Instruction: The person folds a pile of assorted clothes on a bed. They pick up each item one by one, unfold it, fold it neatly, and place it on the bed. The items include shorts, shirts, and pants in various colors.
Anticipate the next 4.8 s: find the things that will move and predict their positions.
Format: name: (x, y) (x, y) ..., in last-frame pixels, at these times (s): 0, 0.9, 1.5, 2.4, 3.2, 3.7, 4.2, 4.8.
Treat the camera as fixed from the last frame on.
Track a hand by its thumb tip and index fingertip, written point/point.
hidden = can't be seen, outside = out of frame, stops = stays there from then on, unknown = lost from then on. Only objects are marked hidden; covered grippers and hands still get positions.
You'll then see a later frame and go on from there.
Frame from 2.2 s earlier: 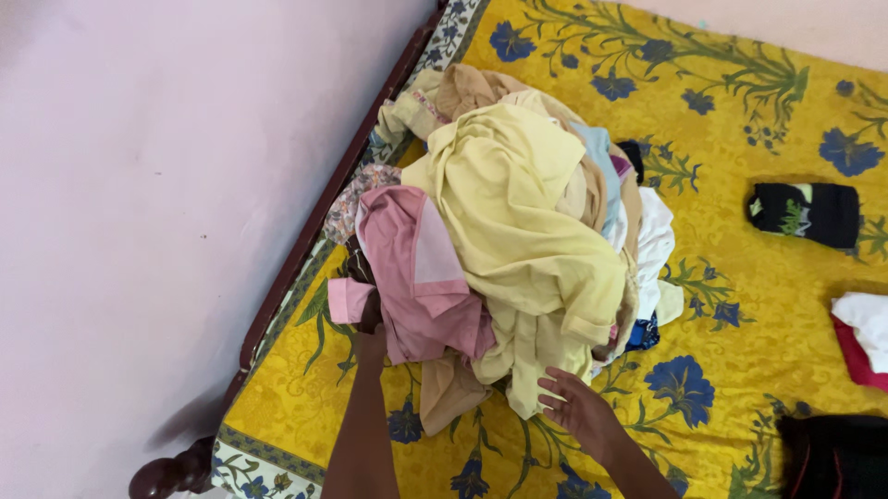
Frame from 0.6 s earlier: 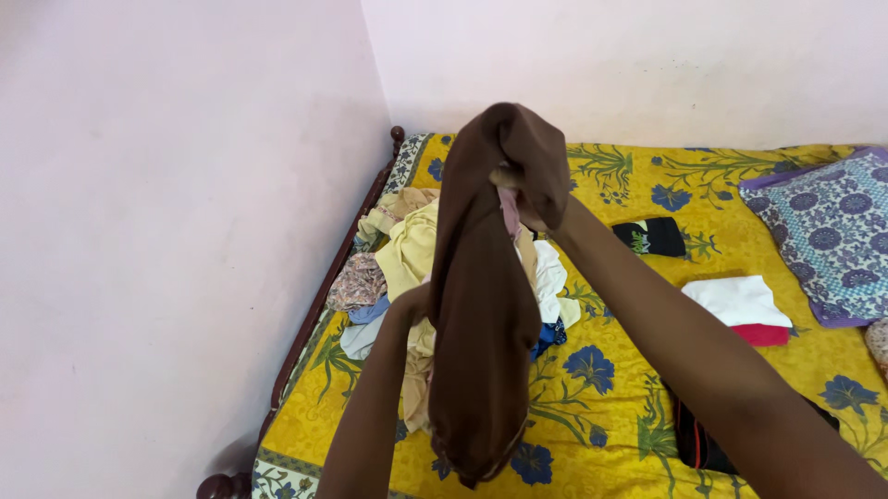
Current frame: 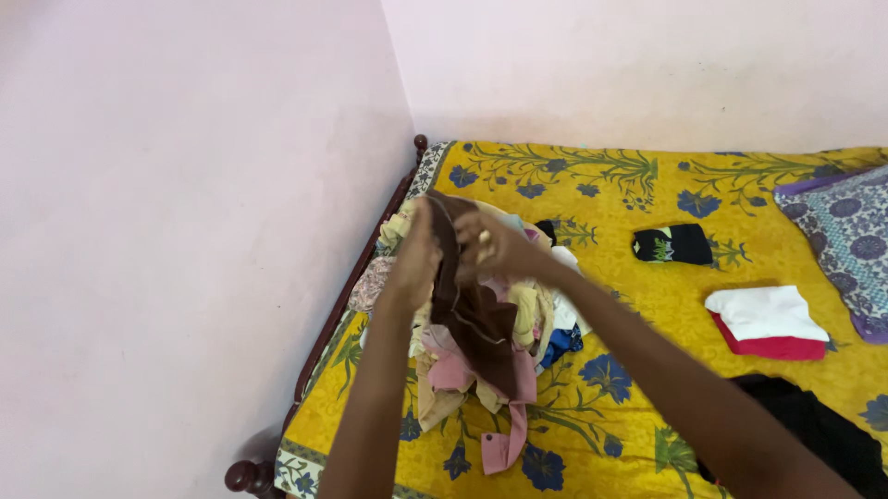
brown shorts: (469, 298) (555, 353) (576, 339) (540, 376) (575, 299) (535, 319) (570, 331) (515, 374)
left hand: (414, 204)/(446, 206) (472, 286)/(488, 275) (593, 266)/(625, 293) (505, 338)/(504, 322) (441, 345)/(455, 340) (543, 249)/(585, 259) (564, 260)/(584, 264) (476, 263)/(463, 260)
right hand: (465, 259)/(467, 218) (565, 257)/(548, 264) (542, 317)/(549, 300) (560, 272)/(535, 275) (737, 188)/(720, 187) (517, 310)/(517, 307) (538, 347)/(535, 340) (653, 463)/(658, 465)

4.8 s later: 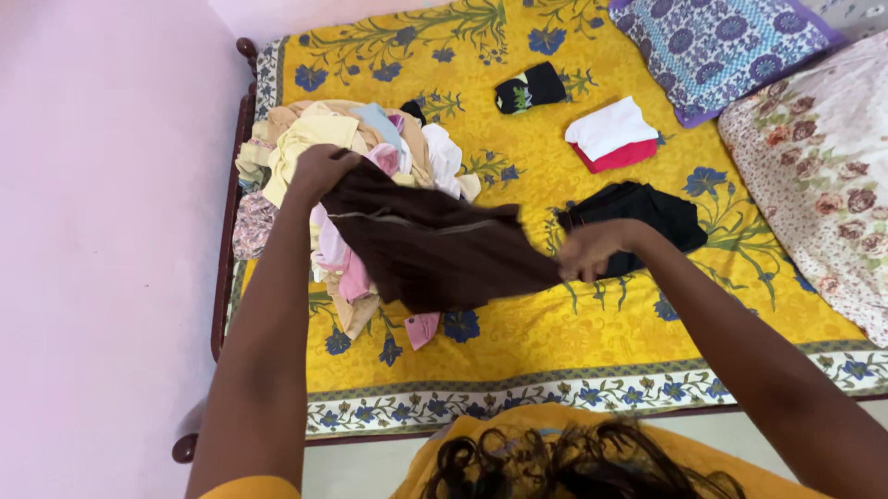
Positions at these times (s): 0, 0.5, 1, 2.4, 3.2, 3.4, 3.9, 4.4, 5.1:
brown shorts: (430, 247) (390, 278) (376, 268) (382, 205) (422, 238) (437, 237) (457, 202) (518, 150) (512, 154)
left hand: (358, 158)/(348, 161) (416, 219)/(396, 200) (262, 214)/(241, 202) (230, 170)/(230, 167) (372, 151)/(363, 135) (367, 152)/(360, 141) (389, 160)/(374, 149) (421, 133)/(415, 108) (456, 203)/(460, 183)
right hand: (559, 272)/(567, 274) (422, 273)/(386, 229) (486, 222)/(478, 212) (523, 82)/(516, 59) (449, 200)/(451, 150) (461, 207)/(448, 157) (511, 161)/(512, 128) (584, 92)/(585, 65) (575, 203)/(583, 192)

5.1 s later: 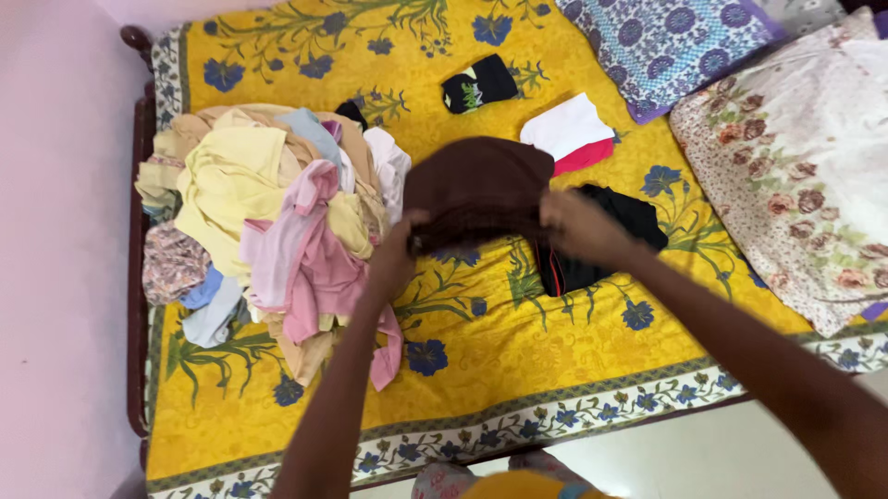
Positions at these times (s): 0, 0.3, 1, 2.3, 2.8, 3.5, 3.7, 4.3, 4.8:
brown shorts: (479, 191) (474, 283) (462, 263) (582, 237) (587, 228) (611, 239) stops
pink button-up shirt: (308, 256) (308, 256) (308, 256) (308, 256) (308, 256) (343, 264) (356, 253) (315, 282) (312, 285)
left hand: (418, 243)/(421, 221) (437, 352)/(442, 335) (421, 272)/(397, 279) (543, 266)/(536, 266) (510, 251)/(501, 252) (338, 271)/(339, 266) (301, 281)/(303, 277) (304, 274)/(302, 269) (200, 295)/(222, 286)
right hand: (549, 237)/(557, 227) (535, 357)/(531, 343) (512, 276)/(534, 282) (619, 242)/(640, 249) (561, 267)/(595, 253) (392, 236)/(394, 211) (346, 204)/(327, 174) (256, 257)/(258, 233) (389, 244)/(381, 230)

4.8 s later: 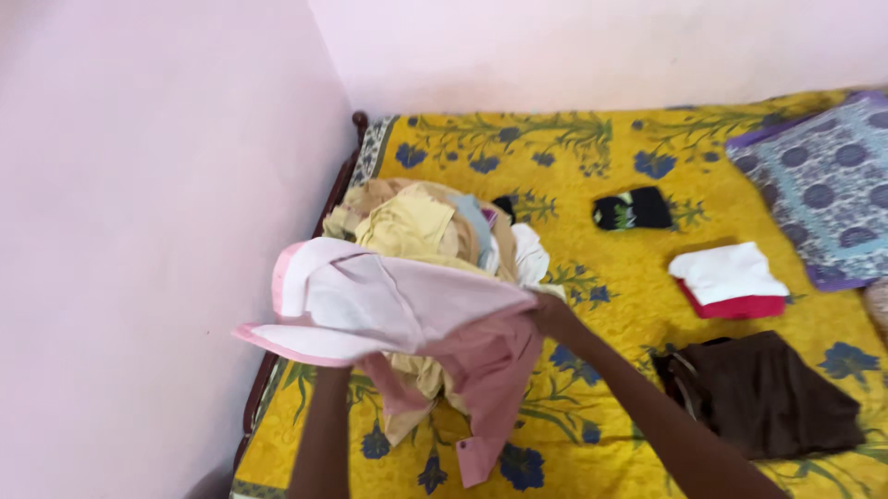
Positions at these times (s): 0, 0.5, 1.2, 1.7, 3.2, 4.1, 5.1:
pink button-up shirt: (423, 319) (548, 293) (709, 326) (661, 319) (569, 377) (578, 386) (625, 362)
left hand: (346, 293)/(361, 291) (447, 272)/(429, 277) (615, 315)/(647, 304) (532, 254)/(572, 236) (579, 300)/(598, 281) (620, 282)/(596, 288) (561, 297)/(517, 305)
right hand: (522, 309)/(517, 293) (656, 238)/(620, 250) outside/(816, 246) outside/(874, 250) (593, 295)/(614, 269) (678, 409)/(650, 285) (713, 291)/(727, 267)

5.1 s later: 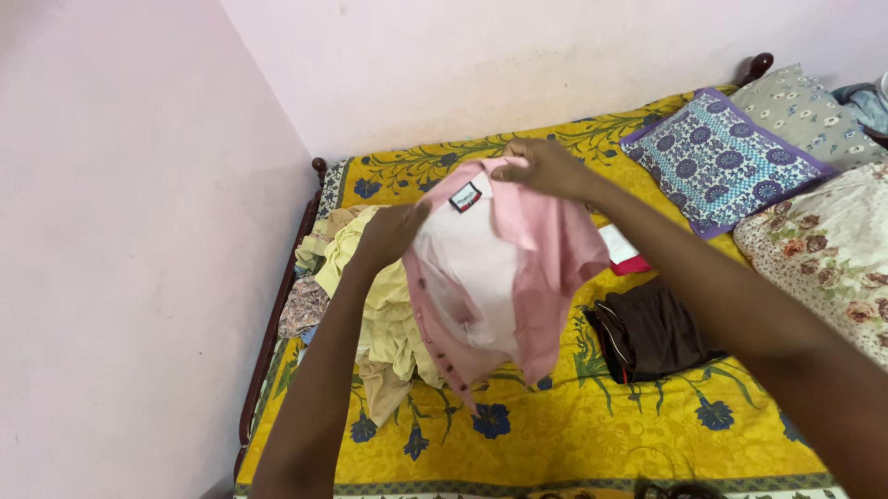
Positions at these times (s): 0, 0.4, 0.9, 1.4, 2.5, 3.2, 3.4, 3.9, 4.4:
pink button-up shirt: (499, 263) (455, 275) (486, 267) (501, 263) (467, 257) (483, 263) (493, 253) (535, 174) (581, 177)
left hand: (426, 205)/(410, 226) (413, 134)/(426, 146) (450, 210)/(447, 196) (447, 211)/(452, 210) (421, 166)/(406, 188) (438, 172)/(440, 162) (452, 205)/(435, 184) (483, 275)/(476, 256) (410, 313)/(402, 324)
right hand: (496, 176)/(507, 167) (448, 217)/(447, 186) (451, 170)/(460, 181) (476, 163)/(480, 167) (482, 148)/(488, 159) (457, 178)/(447, 158) (457, 166)/(447, 157) (524, 30)/(512, 24) (617, 52)/(609, 35)

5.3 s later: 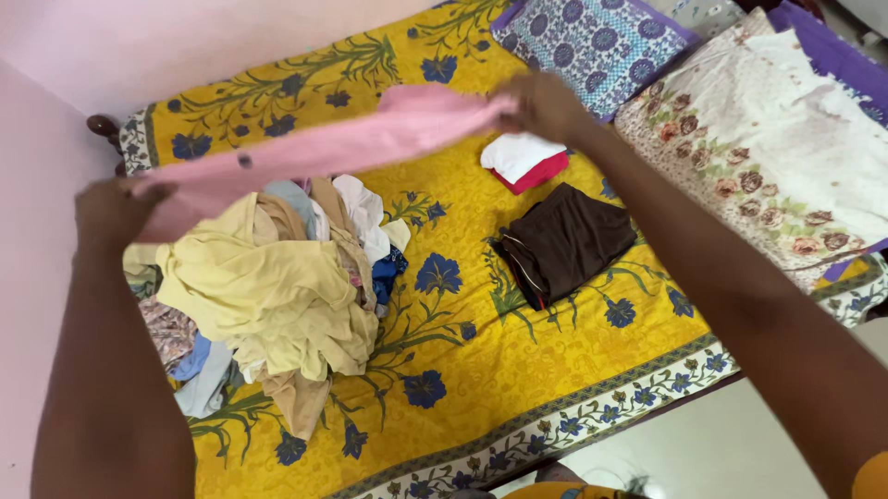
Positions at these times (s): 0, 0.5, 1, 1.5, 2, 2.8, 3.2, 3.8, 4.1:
pink button-up shirt: (347, 146) (427, 301) (450, 278) (448, 272) (440, 261) (443, 277) (436, 258) (441, 271) (440, 230)
left hand: (175, 193)/(147, 203) (266, 329)/(270, 318) (407, 217)/(410, 212) (450, 301)/(448, 297) (430, 305)/(431, 324) (428, 311)/(437, 318) (402, 273)/(409, 278) (430, 276)/(417, 290) (428, 239)/(432, 239)
right hand: (498, 117)/(493, 106) (502, 344)/(492, 338) (508, 367)/(502, 363) (496, 339)/(493, 336) (444, 285)/(434, 265) (474, 306)/(467, 296) (449, 229)/(459, 225) (455, 254)/(474, 246) (484, 243)/(479, 252)

